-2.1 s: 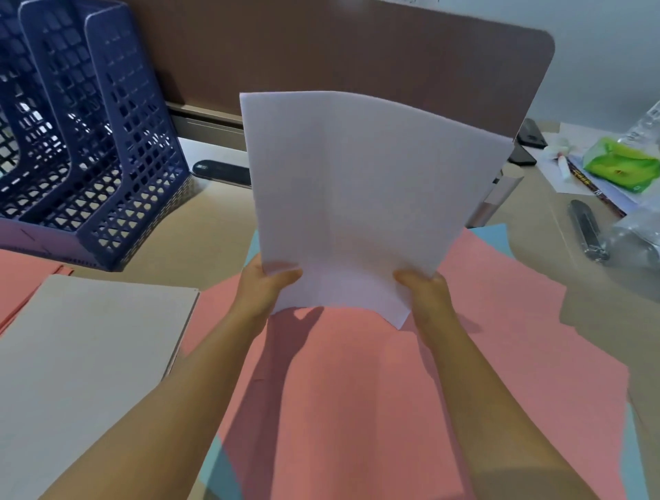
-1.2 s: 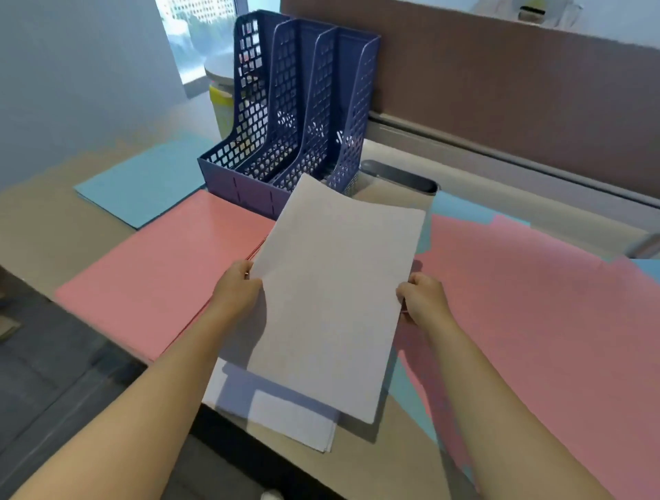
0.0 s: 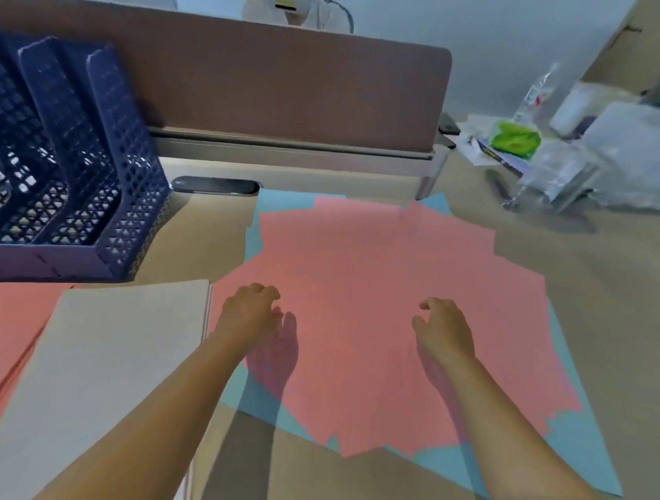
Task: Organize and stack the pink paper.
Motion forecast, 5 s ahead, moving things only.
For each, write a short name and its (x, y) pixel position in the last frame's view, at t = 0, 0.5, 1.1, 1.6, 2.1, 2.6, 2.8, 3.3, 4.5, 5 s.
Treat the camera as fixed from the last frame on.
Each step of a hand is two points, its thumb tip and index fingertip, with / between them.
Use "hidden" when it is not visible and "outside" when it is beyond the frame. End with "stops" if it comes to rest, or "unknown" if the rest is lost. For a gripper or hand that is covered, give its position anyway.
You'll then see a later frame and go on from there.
pink paper sheets: (376, 314) (398, 315) (388, 310) (377, 316) (376, 315) (371, 312) (369, 310) (363, 300) (359, 301) (371, 301)
left hand: (278, 305)/(277, 287) (353, 305)/(329, 282) (351, 287)/(325, 261) (319, 309)/(295, 293) (293, 295)/(292, 308) (300, 298)/(297, 298) (302, 293)/(298, 298) (310, 278)/(306, 287) (277, 284)/(276, 283) (286, 275)/(264, 271)
right hand: (420, 315)/(422, 301) (426, 304)/(452, 285) (401, 293)/(425, 269) (411, 304)/(439, 290) (433, 300)/(440, 303) (423, 283)/(436, 279) (415, 281)/(416, 283) (408, 282)/(417, 288) (439, 287)/(445, 280) (407, 256)/(421, 259)

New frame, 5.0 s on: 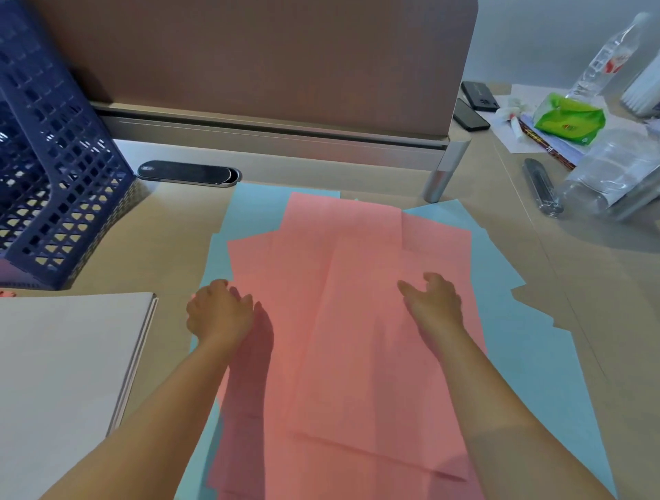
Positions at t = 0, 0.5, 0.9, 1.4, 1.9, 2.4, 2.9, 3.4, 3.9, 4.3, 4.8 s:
pink paper sheets: (340, 335) (337, 334) (333, 341) (306, 357) (311, 299) (323, 341) (328, 290) (345, 10) (340, 112) (324, 132) (319, 156)
left hand: (243, 292)/(221, 283) (295, 291)/(261, 263) (262, 302)/(232, 300) (250, 344)/(247, 336) (239, 264)/(239, 264) (259, 323)/(252, 325) (262, 246)/(272, 230) (222, 97)/(236, 53) (246, 152)/(232, 116) (250, 144)/(239, 113) (250, 120)/(217, 67)
right hand: (395, 277)/(417, 278) (363, 307)/(387, 277) (367, 311)/(395, 303) (354, 326)/(348, 306) (371, 256)/(361, 240) (365, 328)/(372, 327) (379, 260)/(373, 246) (426, 102)/(426, 70) (394, 152)/(404, 121) (390, 150)/(400, 125) (370, 130)/(387, 101)

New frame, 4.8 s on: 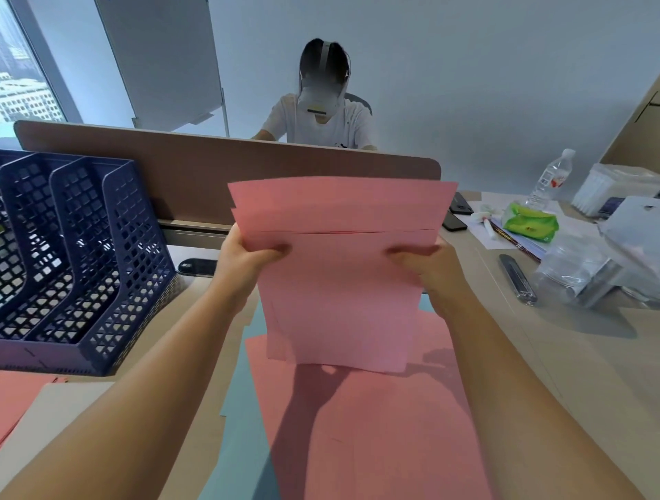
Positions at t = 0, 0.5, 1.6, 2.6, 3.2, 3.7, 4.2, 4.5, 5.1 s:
pink paper sheets: (340, 273) (341, 271) (346, 257) (347, 279) (352, 283) (348, 367) (363, 419) (357, 392) (334, 381)
left hand: (295, 251)/(276, 220) (289, 284)/(289, 267) (301, 247)/(301, 229) (296, 276)/(299, 262) (313, 314)/(312, 296) (301, 358)/(304, 354) (314, 405)/(306, 399) (303, 375)/(296, 376) (278, 367)/(279, 365)
right hand: (375, 257)/(385, 236) (387, 250)/(393, 240) (387, 251)/(394, 237) (402, 251)/(415, 232) (381, 316)/(384, 301) (431, 374)/(439, 367) (469, 424)/(476, 423) (463, 382)/(472, 390) (415, 357)/(411, 368)

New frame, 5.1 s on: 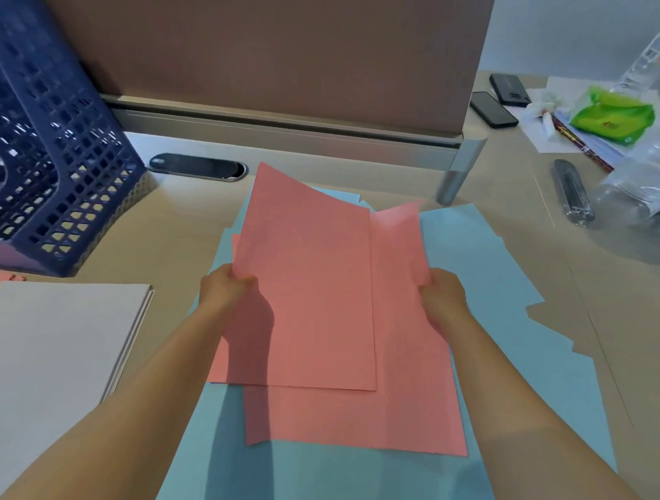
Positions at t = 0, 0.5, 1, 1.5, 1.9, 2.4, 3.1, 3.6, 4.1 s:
pink paper sheets: (315, 299) (300, 322) (291, 312) (300, 159) (315, 216) (321, 214) (343, 205) (132, 194) outside
left hand: (250, 281)/(251, 278) (235, 306)/(234, 299) (213, 322)/(214, 301) (192, 220)/(182, 193) (228, 238)/(221, 204) (251, 238)/(244, 203) (274, 265)/(270, 241) outside outside
right hand: (417, 279)/(410, 290) (363, 292)/(370, 284) (345, 300)/(346, 285) (366, 210)/(374, 195) (372, 230)/(382, 209) (360, 239)/(372, 217) (371, 254)/(376, 243) (183, 203)/(171, 211) outside

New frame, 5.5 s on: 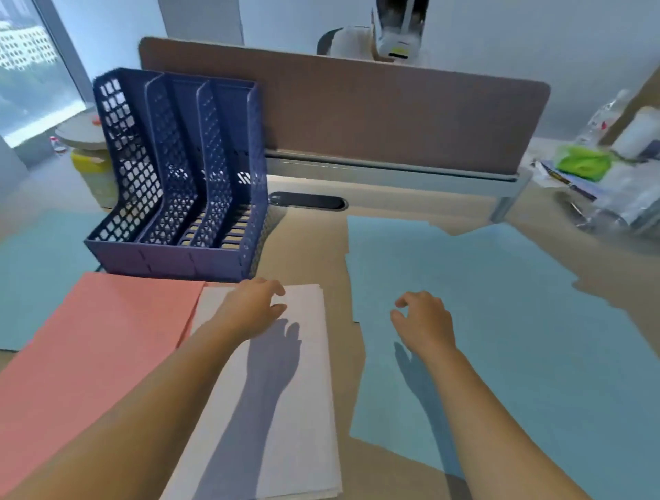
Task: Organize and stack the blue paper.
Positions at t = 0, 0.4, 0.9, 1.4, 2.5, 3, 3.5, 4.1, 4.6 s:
blue paper sheets: (485, 330) (485, 330) (488, 348) (485, 349) (449, 345) (443, 353) (471, 364) (467, 372) (458, 330)
left hand: (286, 298)/(282, 285) (416, 327)/(400, 306) (437, 331)/(396, 306) (434, 332)/(397, 315) (376, 337)/(366, 321) (369, 329)/(371, 321) (413, 331)/(388, 331) (415, 344)/(406, 339) (389, 298)/(384, 294)
right hand: (396, 304)/(397, 298) (532, 331)/(538, 318) (514, 337)/(543, 320) (498, 343)/(522, 320) (463, 319)/(468, 305) (475, 321)/(481, 310) (535, 345)/(551, 343) (535, 342)/(533, 334) (528, 316)/(535, 307)

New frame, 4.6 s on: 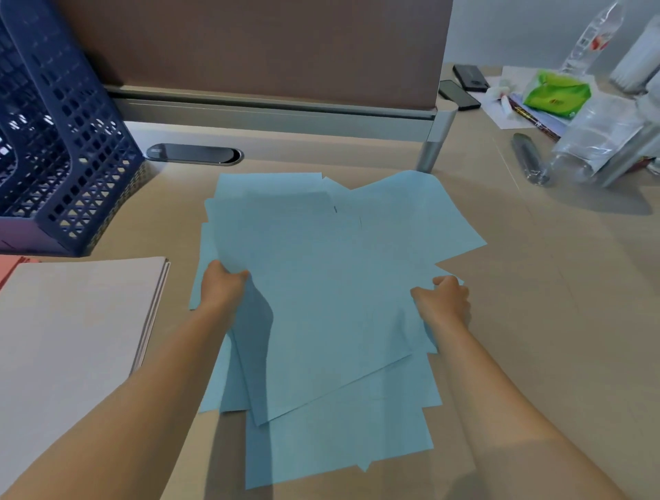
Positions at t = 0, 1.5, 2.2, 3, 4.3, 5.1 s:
blue paper sheets: (325, 309) (310, 306) (301, 342) (287, 350) (276, 323) (274, 319)
left hand: (242, 273)/(244, 267) (251, 274)/(241, 270) (238, 319)/(230, 313) (199, 341)/(194, 319) (203, 297)/(205, 287) (206, 293)/(202, 286)
right hand: (415, 291)/(434, 279) (381, 269)/(382, 264) (358, 296)/(361, 290) (365, 318)/(370, 319) (361, 271)/(371, 263) (347, 262)/(373, 242)

